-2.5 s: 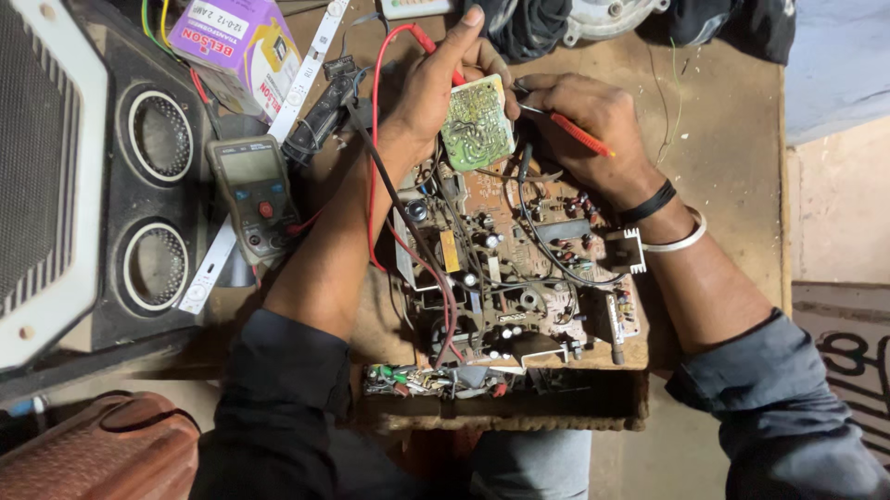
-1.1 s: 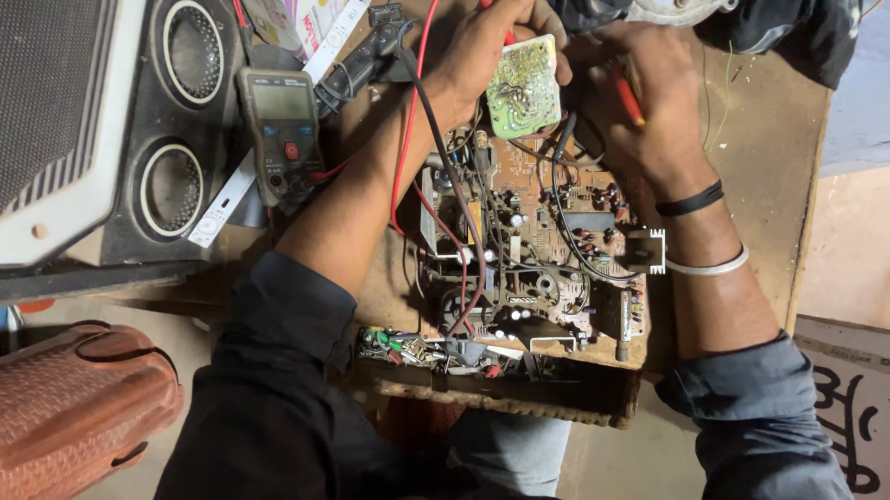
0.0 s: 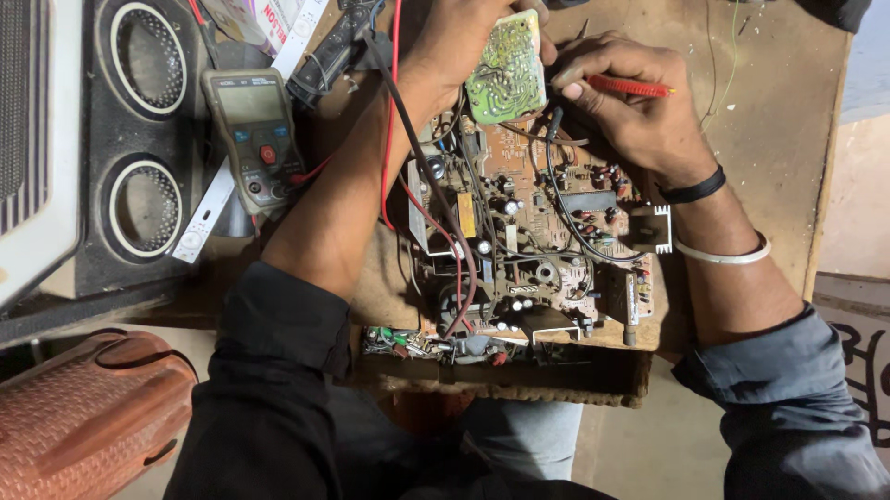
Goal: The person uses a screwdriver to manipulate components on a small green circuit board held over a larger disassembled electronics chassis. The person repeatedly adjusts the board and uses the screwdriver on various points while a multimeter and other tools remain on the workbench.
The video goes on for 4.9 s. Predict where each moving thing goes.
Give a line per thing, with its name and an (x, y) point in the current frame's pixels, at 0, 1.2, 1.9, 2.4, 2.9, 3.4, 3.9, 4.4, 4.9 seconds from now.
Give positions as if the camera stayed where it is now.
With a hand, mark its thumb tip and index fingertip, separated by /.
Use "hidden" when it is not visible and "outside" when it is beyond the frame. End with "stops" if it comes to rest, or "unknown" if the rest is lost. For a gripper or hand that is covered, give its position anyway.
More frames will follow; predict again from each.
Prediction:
small green circuit board: (506, 69) (517, 83) (505, 50) (514, 52) (529, 53) (517, 39) (509, 48) (522, 60) (511, 59)
red and yellow handled wire cutter: (612, 85) (613, 29) (616, 51) (619, 59) outside outside outside (700, 18) (573, 6)
red multimeter probe: hidden (499, 9) (490, 4) (485, 2) outside outside outside outside outside
left hand: outside/(533, 17) (558, 25)/(564, 43) outside/(480, 4) outside/(479, 8) outside outside outside outside outside
right hand: (566, 93)/(567, 90) (590, 50)/(628, 6) (574, 73)/(611, 45) (585, 74)/(625, 22) (631, 28)/outside (655, 24)/outside outside outside/(718, 1) (572, 45)/outside

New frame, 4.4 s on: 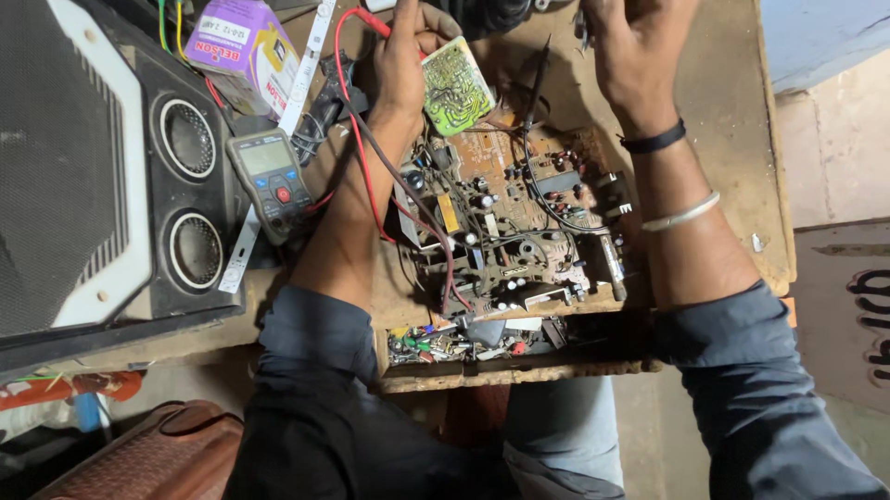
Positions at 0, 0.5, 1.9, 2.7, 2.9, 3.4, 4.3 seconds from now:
red and yellow handled wire cutter: (583, 22) (475, 36) (476, 16) (485, 12) (479, 21) (478, 18) (512, 26)
left hand: outside/(448, 35) outside/(417, 42) outside/(419, 44) outside/(426, 41) outside/(432, 43) outside/(428, 46) (405, 22)/(419, 56)
right hand: outside/(593, 6) (482, 65)/(483, 24) (492, 43)/(487, 20) (495, 41)/(499, 14) (490, 43)/(491, 21) (482, 66)/(483, 21) (506, 46)/(519, 14)

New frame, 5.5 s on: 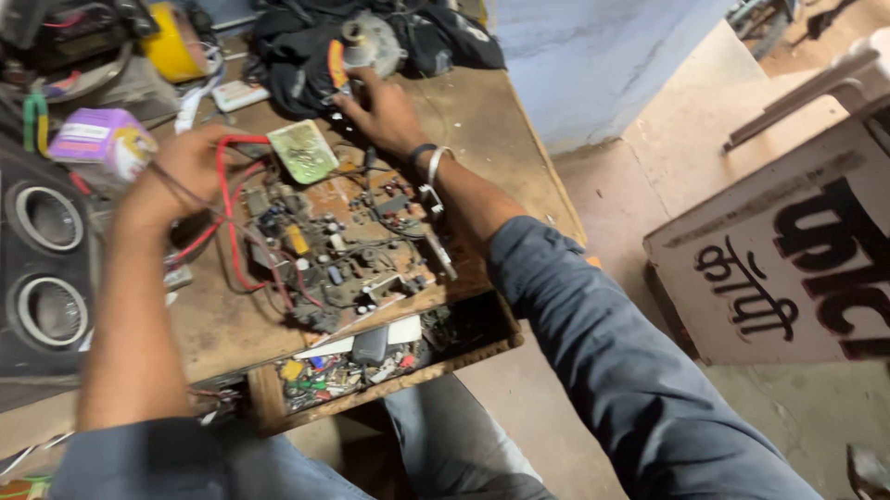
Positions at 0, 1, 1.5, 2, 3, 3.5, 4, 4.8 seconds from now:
red and yellow handled wire cutter: (341, 75) (353, 51) (355, 58) (352, 55) hidden hidden hidden (387, 95)
red multimeter probe: (250, 139) (237, 166) (237, 166) (237, 166) (237, 166) (237, 166) (237, 166) hidden
left hand: (245, 166)/(245, 140) (451, 227)/(513, 168) (444, 180)/(485, 154) (474, 215)/(507, 189) (462, 183)/(489, 176) (454, 200)/(484, 173) (445, 214)/(489, 178) unknown
right hand: (337, 99)/(350, 71) (358, 42)/(363, 56) (362, 42)/(377, 57) (362, 44)/(379, 58) (356, 58)/(378, 63) (377, 72)/(391, 70) (359, 54)/(380, 60) (371, 63)/(374, 66)

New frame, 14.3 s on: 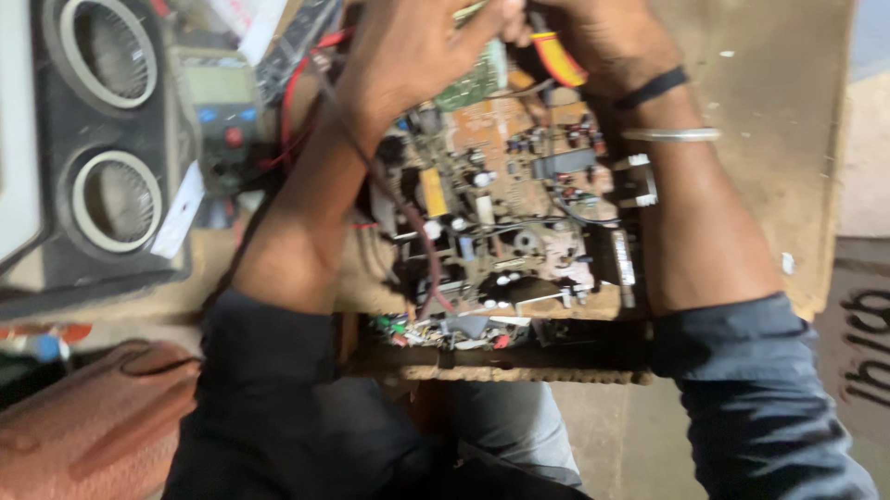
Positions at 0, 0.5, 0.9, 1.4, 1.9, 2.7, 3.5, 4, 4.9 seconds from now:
small green circuit board: (477, 75) (506, 77) (503, 71) (490, 65) (476, 78) (479, 78) (472, 74) stops
red and yellow handled wire cutter: (548, 44) outside outside outside outside (549, 40) (549, 54) (555, 60) (547, 58)
left hand: (510, 9)/(506, 16) (556, 21)/(534, 11) (530, 32)/(521, 14) (529, 32)/(511, 10) (517, 37)/(498, 19) (521, 22)/(515, 37) (520, 30)/(512, 40) (522, 36)/(511, 44) (518, 22)/(511, 40)
right hand: outside/(523, 24) (531, 0)/outside (514, 3)/outside outside (513, 1)/outside outside outside stops

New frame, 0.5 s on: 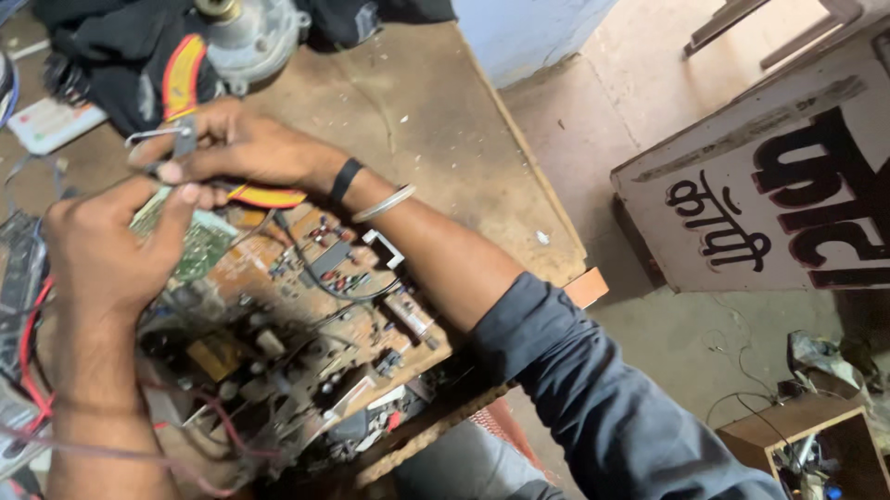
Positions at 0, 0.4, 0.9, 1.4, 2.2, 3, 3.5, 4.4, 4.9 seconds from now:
small green circuit board: (188, 239) (176, 240) (165, 239) (169, 250) (166, 252) (160, 250) (163, 246) (167, 248) (171, 242)
red and yellow handled wire cutter: (195, 143) (180, 149) (176, 145) (181, 162) (209, 190) (222, 197) (230, 199) (223, 200) (233, 198)
left hand: (194, 181)/(176, 180) (172, 204)/(159, 193) (175, 201)/(152, 192) (174, 207)/(152, 200) (159, 200)/(173, 206) (168, 203)/(176, 209) (177, 204)/(179, 210) (165, 196)/(182, 204) (184, 205)/(183, 208)
right hand: (171, 172)/(138, 159) (156, 183)/(128, 168) (151, 181)/(128, 169) (156, 181)/(135, 173) (148, 174)/(135, 169) (154, 169)/(160, 172) (157, 171)/(162, 169) (152, 168)/(159, 172) (160, 168)/(163, 165)

